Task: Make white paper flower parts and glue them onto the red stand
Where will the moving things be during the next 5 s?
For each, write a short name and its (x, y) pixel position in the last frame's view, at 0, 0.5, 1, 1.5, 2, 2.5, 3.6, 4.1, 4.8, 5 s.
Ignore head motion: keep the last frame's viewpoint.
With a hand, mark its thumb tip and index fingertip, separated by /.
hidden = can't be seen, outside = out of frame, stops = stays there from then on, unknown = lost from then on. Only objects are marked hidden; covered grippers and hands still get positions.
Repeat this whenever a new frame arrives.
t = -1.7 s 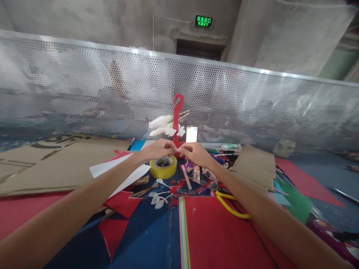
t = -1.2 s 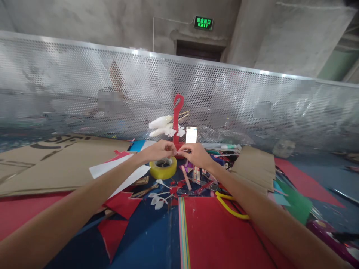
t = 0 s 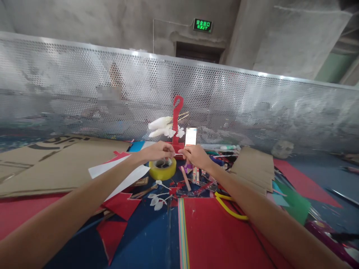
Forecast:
white paper petal with twisted stem: (177, 155) (176, 154) (174, 155) (160, 174) (160, 170) (160, 166) (163, 166) (164, 172) (160, 183) (158, 183)
left hand: (176, 156)/(174, 157) (176, 156)/(173, 157) (172, 157)/(170, 159) (156, 174)/(158, 175) (156, 171)/(157, 173) (160, 167)/(157, 170) (160, 167)/(159, 169) (160, 174)/(158, 174) (159, 162)/(161, 161) (160, 166)/(167, 166)
right hand: (178, 150)/(185, 160) (179, 152)/(180, 155) (177, 151)/(183, 161) (168, 176)/(172, 179) (168, 178)/(167, 174) (173, 171)/(169, 170) (170, 167)/(171, 169) (176, 174)/(173, 179) (168, 189)/(172, 189) (169, 189)/(174, 187)

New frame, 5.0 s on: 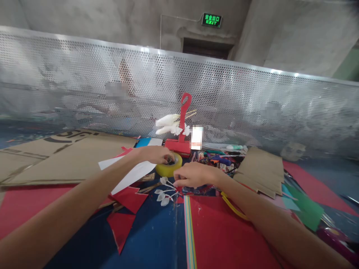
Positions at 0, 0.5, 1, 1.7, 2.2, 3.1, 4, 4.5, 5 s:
left hand: (166, 163)/(173, 163) (175, 152)/(172, 154) (176, 158)/(176, 157) (183, 151)/(183, 152) (183, 144)/(183, 148) (182, 149)/(180, 147) (187, 150)/(189, 145) (183, 143)/(184, 145) (186, 144)/(187, 145)
right hand: (175, 186)/(180, 184) (178, 173)/(183, 173) (182, 155)/(182, 157) (184, 154)/(183, 150) (183, 151)/(184, 150) (183, 152)/(183, 152) (185, 145)/(188, 144) (184, 147)/(183, 144) (183, 146)/(188, 141)

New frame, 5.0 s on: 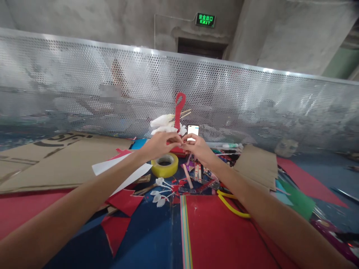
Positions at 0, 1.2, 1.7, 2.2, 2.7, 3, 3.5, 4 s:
white paper sheet: (119, 168) (119, 168) (140, 161) (199, 138) (210, 187) (218, 219) (210, 221) hidden
left hand: (181, 144)/(182, 145) (142, 156)/(139, 149) unknown
right hand: (178, 146)/(184, 141) (184, 157)/(180, 158) (185, 155)/(181, 155) (174, 145)/(170, 133) (182, 157)/(180, 160) (191, 168)/(189, 167) (190, 176)/(188, 166) (191, 172)/(190, 163)

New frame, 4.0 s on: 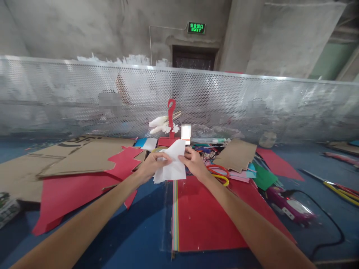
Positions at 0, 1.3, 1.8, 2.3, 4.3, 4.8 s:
white paper sheet: (172, 162) (162, 157) (162, 152) (153, 145) stops
scissors with yellow and red handles: (214, 174) hidden hidden (201, 158) (187, 165) (188, 166)
left hand: (172, 162)/(171, 161) (163, 156)/(165, 154) (162, 153)/(163, 147) (158, 148)/(157, 139) (161, 147)/(157, 137) (160, 147)/(157, 136)

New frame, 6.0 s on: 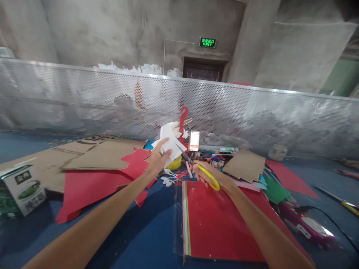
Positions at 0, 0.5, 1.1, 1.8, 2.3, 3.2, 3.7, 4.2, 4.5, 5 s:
white paper sheet: (171, 146) (172, 146) (172, 147) (174, 147) (173, 147) (178, 149) (177, 149) (180, 151) (179, 152) (182, 155)
left hand: (172, 149)/(169, 139) (174, 150)/(171, 140) (174, 150)/(171, 140) (176, 151)/(174, 141) (176, 151)/(172, 139) (179, 153)/(175, 140) (178, 153)/(176, 141) (181, 156)/(179, 143) (182, 156)/(179, 144) (186, 159)/(184, 146)
right hand: (191, 166)/(193, 173) (191, 165)/(191, 170) (193, 164)/(189, 170) (192, 164)/(187, 166) (188, 164)/(188, 168) (190, 163)/(189, 168) stops

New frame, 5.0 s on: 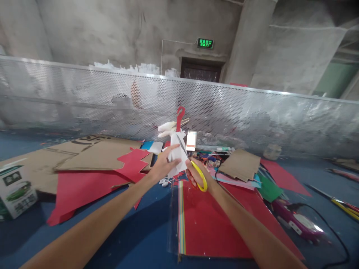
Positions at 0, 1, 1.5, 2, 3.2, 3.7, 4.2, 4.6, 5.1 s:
white paper sheet: (177, 155) (166, 158) (135, 162) (126, 164) stops
scissors with yellow and red handles: (191, 163) (209, 161) (223, 182) (226, 183) stops
left hand: (182, 158)/(180, 146) (168, 154)/(169, 151) (139, 159)/(136, 147) unknown
right hand: (186, 160)/(188, 169) (199, 153)/(201, 162) (225, 186)/(218, 177) (190, 172)/(186, 170) (183, 167)/(183, 166) (183, 168)/(186, 167) (183, 169)/(187, 166) (182, 169)/(183, 169) (182, 169)/(183, 171)

